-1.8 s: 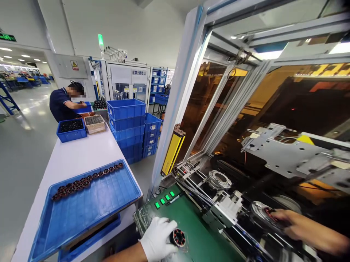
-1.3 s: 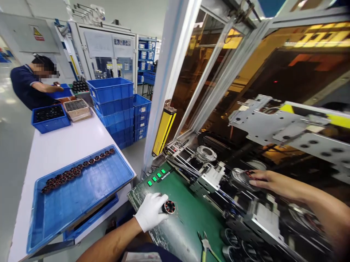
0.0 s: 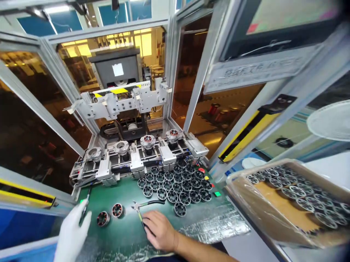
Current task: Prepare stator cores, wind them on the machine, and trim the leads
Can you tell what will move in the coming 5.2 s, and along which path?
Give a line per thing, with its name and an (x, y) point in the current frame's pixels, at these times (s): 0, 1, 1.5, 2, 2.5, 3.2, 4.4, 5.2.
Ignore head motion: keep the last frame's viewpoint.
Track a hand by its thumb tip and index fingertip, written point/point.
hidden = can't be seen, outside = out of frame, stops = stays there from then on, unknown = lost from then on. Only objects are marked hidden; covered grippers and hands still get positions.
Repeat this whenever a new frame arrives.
copper-wound stator: (148, 139) (130, 161) (122, 188) (114, 212) (107, 234) stops
copper-wound stator: (173, 134) (173, 134) (174, 137) (160, 160) (123, 231) stops
bare black stator core: hidden hidden hidden hidden hidden (132, 189) (95, 153) (93, 156)
left hand: (92, 210)/(91, 199) (135, 173)/(133, 171) unknown
right hand: (147, 229)/(141, 222) (168, 164)/(164, 158) (173, 146)/(175, 142) (161, 169)/(164, 171) (128, 239)/(125, 232) (135, 184)/(132, 191) (95, 156)/(97, 155) (101, 158)/(93, 157)

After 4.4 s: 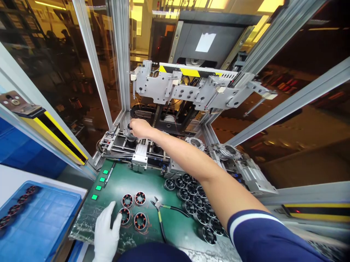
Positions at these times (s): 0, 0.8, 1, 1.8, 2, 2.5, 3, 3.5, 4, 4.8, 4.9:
bare black stator core: hidden hidden hidden (220, 232) (209, 193) (166, 131) (164, 131) (162, 134) (165, 131) stops
bare black stator core: hidden hidden hidden hidden hidden hidden hidden hidden hidden (210, 160) (210, 138)
left hand: (118, 215)/(114, 203) (118, 214)/(114, 203) (118, 211)/(114, 201) (122, 206)/(117, 194) (121, 209)/(116, 197) (118, 212)/(114, 200) (119, 212)/(115, 200) (119, 213)/(117, 201) (120, 208)/(117, 198) stops
right hand: (132, 131)/(132, 131) (138, 137)/(129, 131) (154, 150)/(146, 140) (215, 236)/(211, 234) (213, 198)/(208, 196) (165, 134)/(164, 134) (164, 135)/(163, 135) (165, 138)/(162, 136) (173, 156)/(171, 146) (215, 169)/(212, 167) (212, 145)/(211, 143)

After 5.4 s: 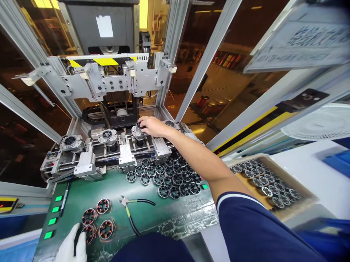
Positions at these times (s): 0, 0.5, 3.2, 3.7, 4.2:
bare black stator core: hidden hidden (171, 117) (169, 121) (170, 124)
right hand: (143, 130)/(140, 130) (151, 131)/(140, 131) (172, 122)/(170, 122) (177, 126)/(168, 123) (192, 142)/(187, 132)

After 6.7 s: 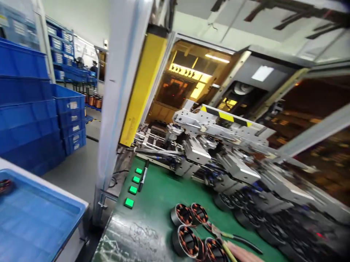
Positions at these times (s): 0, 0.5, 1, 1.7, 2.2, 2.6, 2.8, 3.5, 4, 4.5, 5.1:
copper-wound stator: (182, 215) (182, 215) (182, 215) (182, 215) (182, 215) (182, 215) (185, 207) (185, 247) (183, 245) (188, 247) (195, 260)
copper-wound stator: (186, 241) (186, 241) (186, 241) outside outside outside stops

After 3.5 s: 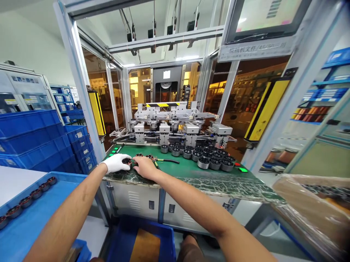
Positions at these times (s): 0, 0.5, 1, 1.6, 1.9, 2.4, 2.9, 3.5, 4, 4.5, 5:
copper-wound stator: (146, 155) (146, 155) (146, 155) (146, 155) (146, 155) (146, 155) (146, 155) (146, 155) (153, 154) (145, 147) (136, 209)
left hand: (129, 168)/(132, 159) (129, 167)/(132, 160) (130, 168)/(132, 159) (132, 165)/(131, 156) (149, 163)/(138, 155) (138, 162)/(142, 147) (140, 163)/(140, 156) (140, 165)/(141, 157) (156, 157)/(153, 150) (151, 155)/(149, 147) (143, 217)/(141, 193)
right hand: (132, 167)/(133, 163) (136, 169)/(138, 168) (141, 166)/(139, 167) (147, 174)/(147, 173) (150, 163)/(151, 156) (151, 157)/(153, 155) (144, 165)/(146, 165) (158, 170)/(155, 171) (157, 157)/(160, 156) (164, 157)/(159, 157) (166, 216)/(161, 216)

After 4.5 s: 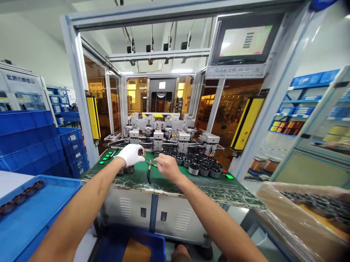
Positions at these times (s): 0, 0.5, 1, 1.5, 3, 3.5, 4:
copper-wound stator: (140, 152) (129, 212) (139, 240) outside (117, 246) (120, 249) (125, 261)
green and black cutting pliers: (151, 166) (151, 166) (151, 166) (151, 166) outside (143, 259) (144, 257)
left hand: (145, 159)/(144, 152) (135, 220)/(133, 196) (140, 247)/(144, 219) outside/(117, 243) (121, 255)/(116, 228) outside/(119, 233) outside/(126, 242)
right hand: (157, 163)/(153, 163) (157, 219)/(151, 220) (145, 230)/(143, 236) (154, 224)/(152, 228) outside/(138, 256) outside/(136, 257) outside/(137, 254)

